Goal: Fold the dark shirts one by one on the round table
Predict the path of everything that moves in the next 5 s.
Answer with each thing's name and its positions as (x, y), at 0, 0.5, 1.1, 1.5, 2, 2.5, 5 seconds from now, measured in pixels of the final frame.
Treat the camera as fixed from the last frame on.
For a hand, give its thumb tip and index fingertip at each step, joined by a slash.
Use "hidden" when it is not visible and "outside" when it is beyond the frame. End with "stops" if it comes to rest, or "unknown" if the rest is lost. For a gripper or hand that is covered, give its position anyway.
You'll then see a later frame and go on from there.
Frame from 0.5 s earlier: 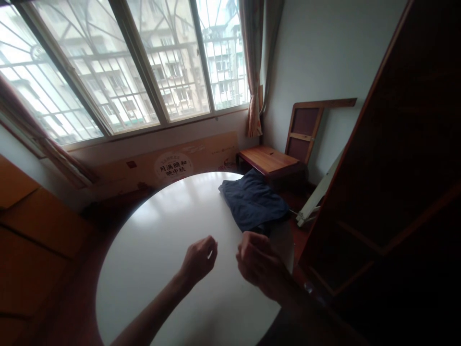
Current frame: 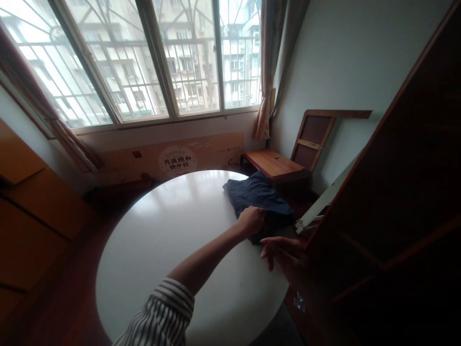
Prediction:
navy blue garment: (258, 199) (183, 180) (185, 222) (182, 239) (182, 239) (182, 239) hidden
dark grey garment with drawstring: hidden (257, 205) (251, 204) (185, 168) (168, 217) (168, 217) hidden
black polo shirt: hidden hidden hidden (257, 204) (250, 205) hidden (176, 221)
left hand: (270, 210)/(268, 205) (164, 189)/(165, 185) (156, 232)/(161, 225) (168, 234)/(144, 220) (170, 233)/(167, 231) (171, 234)/(169, 231) (173, 260)/(173, 250)
right hand: (271, 244)/(264, 245) (263, 226)/(261, 225) (262, 195)/(262, 197) (153, 203)/(152, 201) (250, 194)/(253, 187) unknown

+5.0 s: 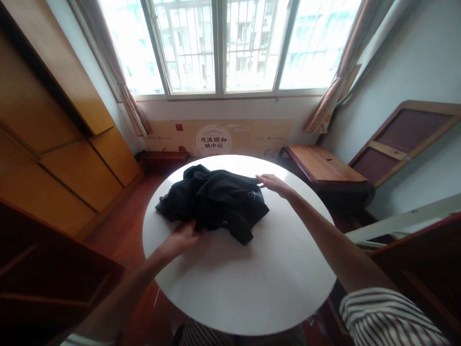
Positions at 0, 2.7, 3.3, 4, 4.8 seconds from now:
black polo shirt: (216, 199) (185, 168) stops
right hand: (253, 174)/(256, 182) (195, 194)/(198, 165) (251, 199)/(243, 198) (242, 225)/(244, 195) (240, 226)/(242, 200)

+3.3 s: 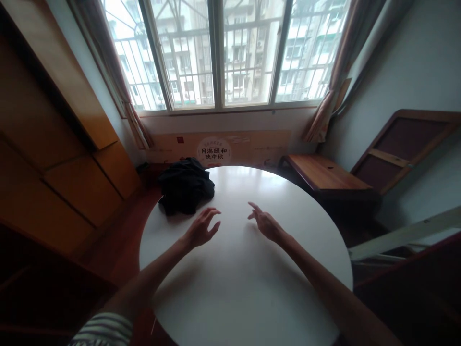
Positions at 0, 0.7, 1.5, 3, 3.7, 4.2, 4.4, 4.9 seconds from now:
black polo shirt: (187, 183) (187, 183) (187, 183) (187, 183) (187, 183) (187, 183) (184, 182) (208, 199)
left hand: (217, 223)/(219, 215) (230, 241)/(231, 215) (231, 244)/(230, 215) (229, 244)/(227, 213) (227, 226)/(224, 222) (220, 218)/(216, 227) stops
right hand: (252, 213)/(243, 211) (244, 240)/(244, 208) (242, 241)/(243, 213) (242, 242)/(244, 213) (242, 237)/(243, 214) (200, 192)/(205, 195) (180, 185)/(181, 184) unknown

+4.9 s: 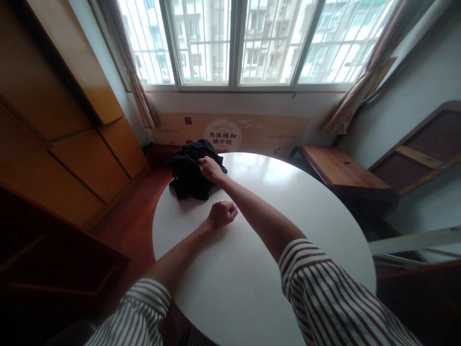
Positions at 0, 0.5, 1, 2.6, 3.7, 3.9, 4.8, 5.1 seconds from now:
black polo shirt: (221, 186) (253, 210) (295, 241) (269, 271) (260, 184) (262, 199) (276, 194) (268, 222)

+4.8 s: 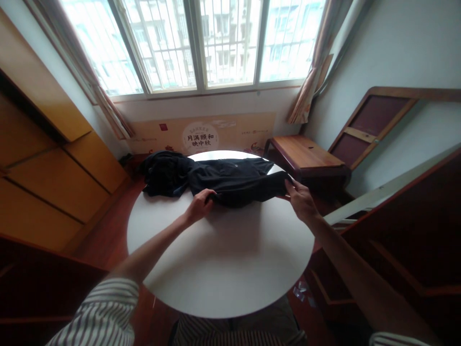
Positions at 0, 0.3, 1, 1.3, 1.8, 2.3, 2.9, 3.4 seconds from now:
black polo shirt: (236, 183) (227, 206) (227, 208) (223, 209) (228, 213) (227, 226) (233, 228) (231, 228)
left hand: (209, 199)/(215, 196) (170, 200)/(172, 204) (190, 248)/(200, 244) (172, 236)/(180, 228) (150, 251)/(169, 239) (158, 278)/(163, 272) (212, 170)/(210, 164) (216, 181)/(217, 181)
right hand: (284, 179)/(278, 181) (288, 217)/(284, 222) (240, 260)/(230, 249) (255, 235)/(245, 232) (309, 228)/(292, 205) (286, 235)/(276, 226) (263, 171)/(271, 166) (268, 170)/(268, 168)

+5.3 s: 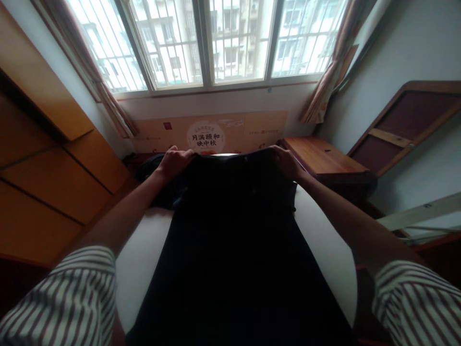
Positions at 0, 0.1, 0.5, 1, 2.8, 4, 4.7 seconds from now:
black polo shirt: (234, 245) (232, 237) (233, 242) (235, 244) (238, 259) (234, 236) (237, 240)
left hand: (193, 158)/(189, 159) (195, 150)/(189, 151) (194, 167)/(191, 166) (174, 158)/(171, 158) (150, 343)/(164, 337) (208, 166)/(209, 164) (226, 183)/(221, 174)

